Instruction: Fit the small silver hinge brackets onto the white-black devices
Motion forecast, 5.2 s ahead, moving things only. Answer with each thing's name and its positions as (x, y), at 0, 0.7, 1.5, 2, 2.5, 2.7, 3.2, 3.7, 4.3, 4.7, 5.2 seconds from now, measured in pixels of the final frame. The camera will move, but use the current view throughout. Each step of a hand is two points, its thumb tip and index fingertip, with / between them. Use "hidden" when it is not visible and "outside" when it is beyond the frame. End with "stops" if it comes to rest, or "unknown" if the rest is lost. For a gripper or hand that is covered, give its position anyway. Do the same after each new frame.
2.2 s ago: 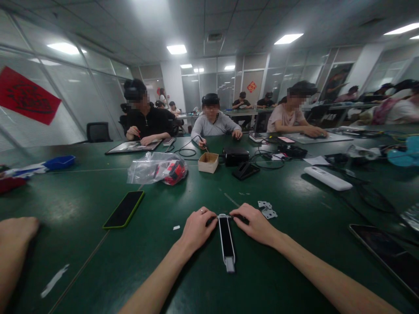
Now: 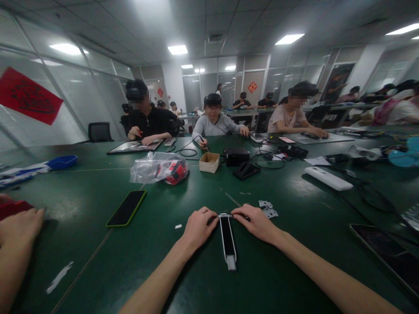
right hand: (236, 216)/(230, 215) (235, 214)/(230, 215) (232, 216)/(228, 216) (232, 218)/(228, 216) (232, 218)/(229, 216) (232, 219)/(229, 216) (232, 219)/(227, 217) (260, 205)/(256, 204) (256, 210)/(252, 211) (253, 211)/(248, 212) (253, 213)/(251, 214)

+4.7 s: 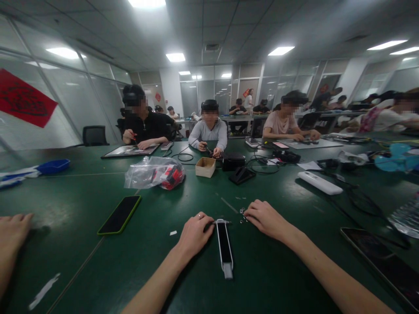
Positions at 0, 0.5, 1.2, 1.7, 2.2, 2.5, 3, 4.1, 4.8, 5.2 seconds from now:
right hand: (248, 216)/(243, 217) (248, 218)/(246, 219) (247, 217)/(248, 219) (237, 220)/(234, 222) (232, 219)/(229, 221) (232, 220)/(228, 221) (231, 225)/(226, 223) stops

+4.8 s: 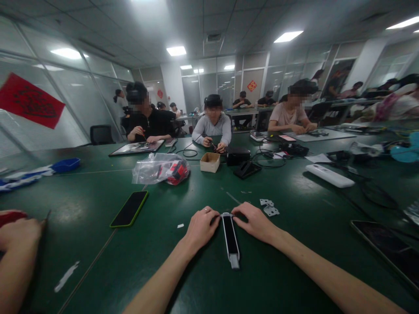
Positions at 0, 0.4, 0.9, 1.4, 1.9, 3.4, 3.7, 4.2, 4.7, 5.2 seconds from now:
right hand: (235, 218)/(231, 216) (234, 218)/(230, 214) (245, 210)/(241, 205) (258, 209)/(256, 210) (257, 210)/(257, 213) (240, 213)/(237, 215) (239, 213)/(234, 215) (239, 214)/(233, 215) (238, 217)/(232, 215) (236, 217)/(230, 214)

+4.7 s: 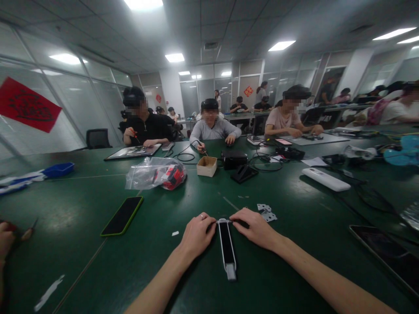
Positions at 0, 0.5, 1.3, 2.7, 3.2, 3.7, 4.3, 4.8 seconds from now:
right hand: (235, 223)/(229, 221) (232, 223)/(227, 221) (231, 224)/(228, 223) (232, 224)/(228, 222) (232, 225)/(228, 221) (252, 212)/(247, 211) (251, 214)/(249, 215) (248, 212)/(250, 212)

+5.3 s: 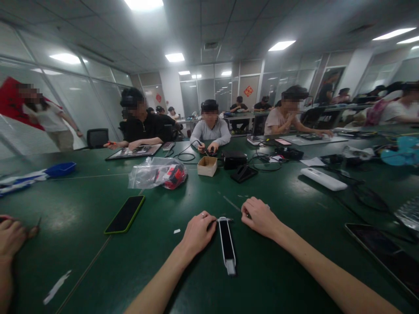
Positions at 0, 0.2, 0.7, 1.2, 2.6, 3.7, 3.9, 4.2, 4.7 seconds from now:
right hand: (244, 213)/(244, 215) (237, 217)/(236, 219) (235, 218)/(233, 220) (235, 217)/(233, 219) (232, 221)/(231, 220) (253, 212)/(253, 214) (253, 212)/(254, 214) (254, 212)/(252, 213) (254, 209)/(254, 214)

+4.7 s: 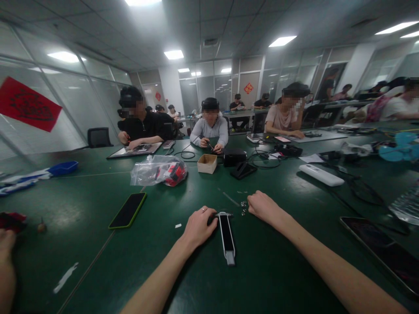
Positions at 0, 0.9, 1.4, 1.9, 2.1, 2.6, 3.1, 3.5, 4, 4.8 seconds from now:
left hand: (216, 218)/(218, 215) (223, 221)/(224, 215) (224, 221)/(224, 219) (213, 217)/(214, 215) (210, 219)/(212, 217) (214, 218)/(216, 217) stops
right hand: (252, 204)/(253, 209) (230, 218)/(228, 218) (227, 218)/(227, 218) (232, 214)/(230, 213) (234, 215)/(232, 214) (233, 215)/(229, 216) (240, 210)/(235, 208) (249, 211)/(243, 209) (247, 211)/(244, 211) (247, 214)/(243, 215)

